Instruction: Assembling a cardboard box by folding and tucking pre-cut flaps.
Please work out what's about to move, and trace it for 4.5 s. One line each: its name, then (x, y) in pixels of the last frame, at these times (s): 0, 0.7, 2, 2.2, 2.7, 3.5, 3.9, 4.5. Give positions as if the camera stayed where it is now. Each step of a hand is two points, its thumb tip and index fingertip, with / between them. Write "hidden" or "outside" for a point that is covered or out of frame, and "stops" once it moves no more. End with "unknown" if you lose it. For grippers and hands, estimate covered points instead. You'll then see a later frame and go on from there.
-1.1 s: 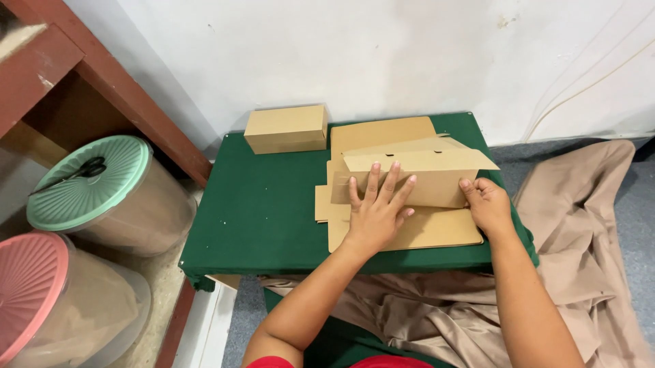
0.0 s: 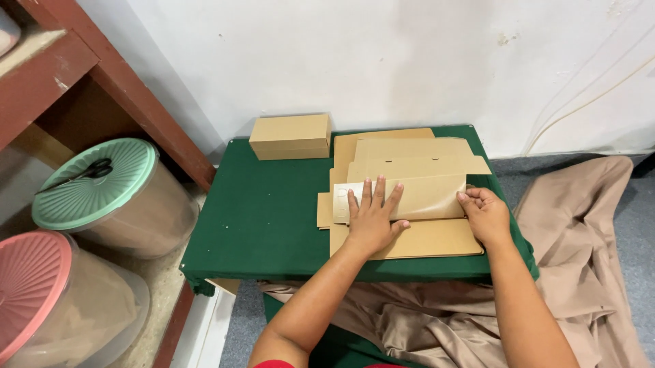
left hand: (410, 223)/(401, 187) (404, 211)/(399, 189) (408, 229)/(412, 214) (413, 236)/(411, 216) (404, 243)/(392, 219) (379, 242)/(376, 222) (379, 247)/(374, 218) (361, 246)/(341, 196)
right hand: (464, 195)/(468, 192) (470, 199)/(470, 196) (420, 225)/(420, 203) (416, 228)/(419, 204) (418, 238)/(418, 218) (424, 237)/(428, 224) (400, 236)/(405, 225) (375, 238)/(378, 225)

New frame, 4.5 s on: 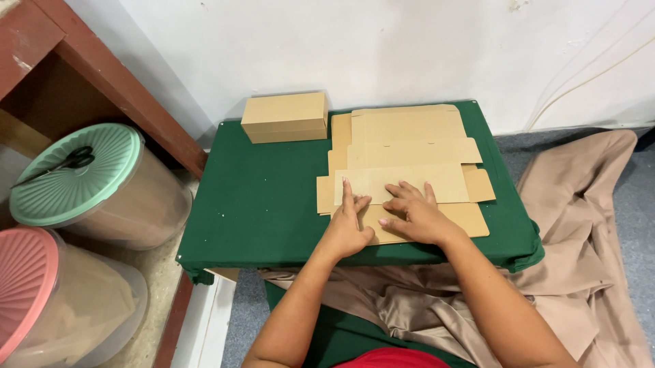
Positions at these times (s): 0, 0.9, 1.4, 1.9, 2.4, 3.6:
left hand: (367, 232)/(344, 180) (365, 227)/(353, 189) (367, 223)/(371, 204) (366, 224)/(352, 195) (364, 219)/(338, 189) (356, 212)/(333, 187)
right hand: (381, 224)/(383, 209) (381, 223)/(379, 206) (451, 208)/(450, 206) (439, 211)/(451, 191) (440, 216)/(453, 189) (454, 184)/(465, 177)

